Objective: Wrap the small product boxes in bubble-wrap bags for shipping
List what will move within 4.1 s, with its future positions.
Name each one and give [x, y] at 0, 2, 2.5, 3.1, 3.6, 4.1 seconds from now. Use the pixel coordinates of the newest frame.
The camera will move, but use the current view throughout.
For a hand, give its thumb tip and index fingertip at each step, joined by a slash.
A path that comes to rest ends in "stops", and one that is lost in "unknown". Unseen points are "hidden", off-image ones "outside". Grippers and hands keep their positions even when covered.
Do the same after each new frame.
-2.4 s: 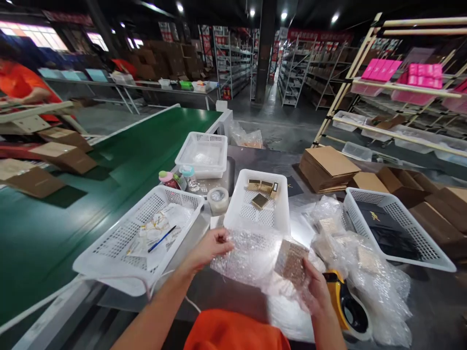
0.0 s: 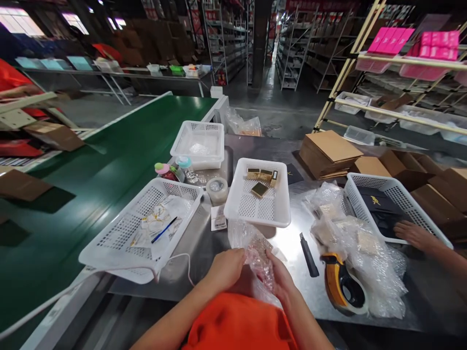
gold patterned compact box: [260, 261] [243, 234] [245, 226] [239, 272] [294, 248] [343, 230]
clear bubble-wrap bag: [253, 255] [231, 238] [246, 231] [233, 267] [288, 256] [343, 232]
left hand: [241, 255]/[243, 262] [259, 257]/[257, 257] [259, 262]/[258, 263] [236, 237]/[229, 246] [287, 297]/[289, 296] [263, 305]/[263, 313]
right hand: [264, 246]/[257, 253] [244, 244]/[243, 237] unknown

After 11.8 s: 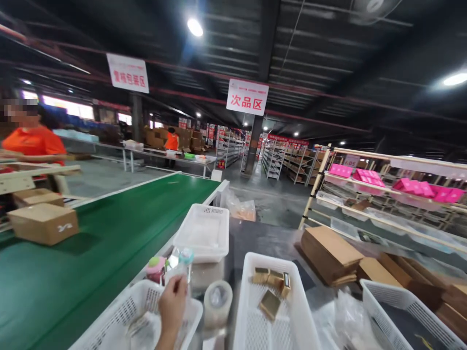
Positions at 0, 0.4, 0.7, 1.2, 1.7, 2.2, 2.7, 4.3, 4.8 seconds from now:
clear bubble-wrap bag: [177, 267] outside outside outside outside outside outside hidden hidden
left hand: [186, 277]/[188, 283] outside outside outside outside outside outside unknown

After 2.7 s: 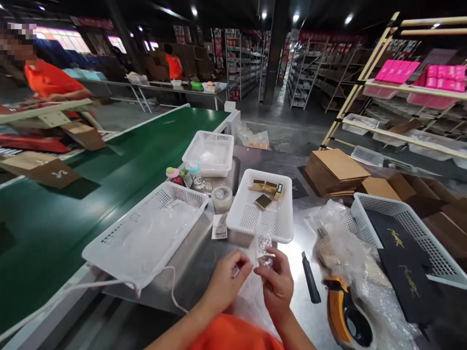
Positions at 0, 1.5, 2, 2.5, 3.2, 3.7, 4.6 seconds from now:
gold and black compact box: [263, 201] [263, 201] hidden hidden [265, 277] [263, 280] [233, 281]
clear bubble-wrap bag: [257, 261] hidden hidden [250, 263] [251, 271] [229, 273] [225, 295]

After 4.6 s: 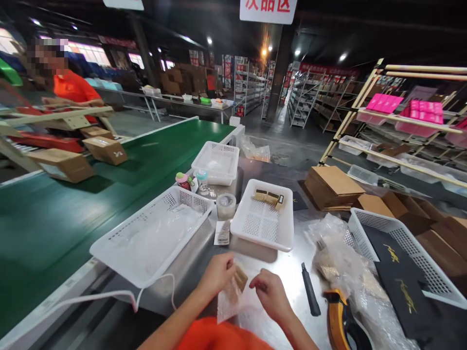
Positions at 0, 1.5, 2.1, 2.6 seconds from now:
gold and black compact box: [239, 279] hidden [250, 275] [255, 266]
clear bubble-wrap bag: [231, 292] [236, 289] [252, 270] [257, 275]
left hand: [232, 265]/[228, 270] [249, 269]/[247, 279] [241, 263]/[233, 253] [241, 282]/[231, 287]
right hand: [262, 288]/[249, 289] [250, 272]/[247, 276] [259, 272]/[257, 270] [265, 271]/[263, 276]

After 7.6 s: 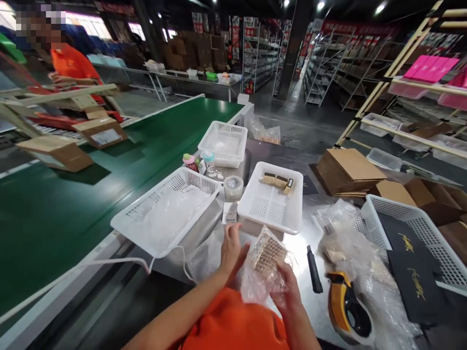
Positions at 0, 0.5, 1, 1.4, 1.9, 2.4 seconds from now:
gold and black compact box: [268, 257] [282, 265] [274, 263] [273, 247] [261, 271] [268, 259]
clear bubble-wrap bag: [264, 266] [280, 273] [271, 271] [268, 255] [263, 276] [269, 266]
clear bubble-wrap bag: [208, 255] [204, 250] [200, 245] [240, 234] stops
right hand: [276, 260]/[271, 256] [285, 271]/[287, 269] [277, 267]/[278, 268] [278, 251]/[277, 251] [264, 284]/[265, 267] [270, 259]/[268, 263]

